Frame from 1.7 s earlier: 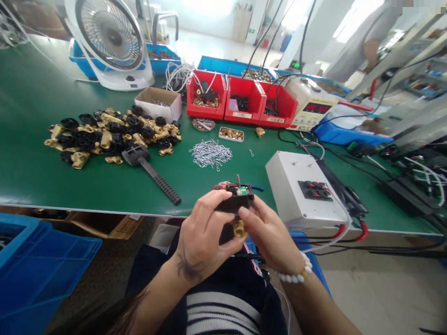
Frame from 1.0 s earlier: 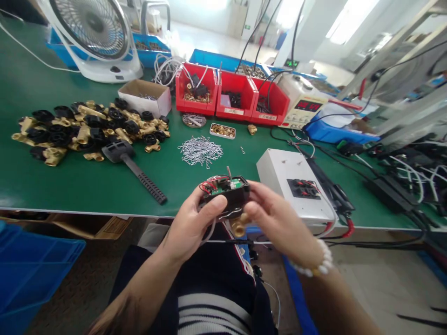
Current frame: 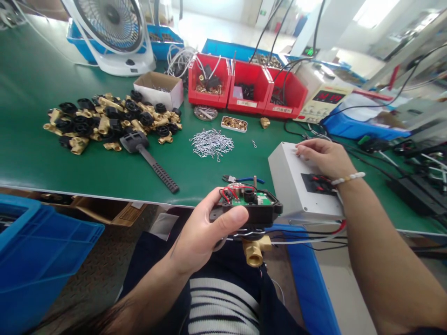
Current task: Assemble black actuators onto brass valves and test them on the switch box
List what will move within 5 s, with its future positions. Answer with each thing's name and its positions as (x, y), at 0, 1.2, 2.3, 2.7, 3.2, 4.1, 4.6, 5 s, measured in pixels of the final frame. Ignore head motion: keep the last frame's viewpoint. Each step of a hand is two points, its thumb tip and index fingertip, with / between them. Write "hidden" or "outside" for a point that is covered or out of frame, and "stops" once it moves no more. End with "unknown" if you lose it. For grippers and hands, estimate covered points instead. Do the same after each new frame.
black actuator with brass valve and cable: (251, 220) (250, 219) (245, 209) (246, 208) (239, 207) (226, 210) (227, 206) (227, 205)
left hand: (249, 203)/(250, 194) (273, 243)/(247, 193) (231, 189)/(249, 194) (228, 189)/(248, 193) (226, 188)/(230, 180) (213, 194)/(229, 196) (209, 191)/(226, 190) (207, 189)/(230, 192)
right hand: (298, 150)/(296, 151) (302, 144)/(299, 154) (303, 145)/(299, 154) (303, 144)/(299, 154) (302, 136)/(300, 155) (309, 138)/(298, 153) (304, 140)/(298, 152) (301, 139)/(297, 152)

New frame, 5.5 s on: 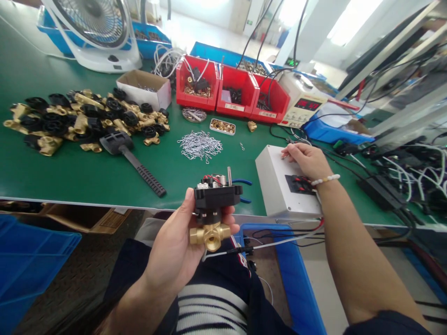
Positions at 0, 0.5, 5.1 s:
black actuator with brass valve and cable: (215, 207) (216, 208) (184, 187)
left hand: (192, 190)/(218, 194) (194, 191)/(221, 196) (163, 167)/(173, 147)
right hand: (285, 143)/(281, 154) (284, 143)/(282, 154) (228, 263)/(218, 241)

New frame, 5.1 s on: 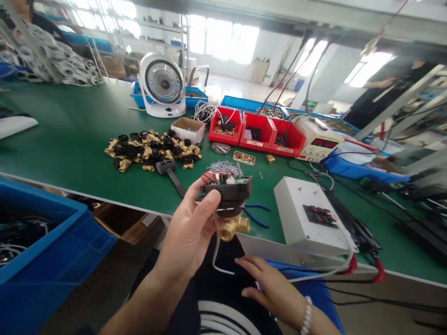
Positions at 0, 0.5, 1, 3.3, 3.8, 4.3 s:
black actuator with brass valve and cable: (228, 200) (262, 236) (316, 292) hidden hidden hidden

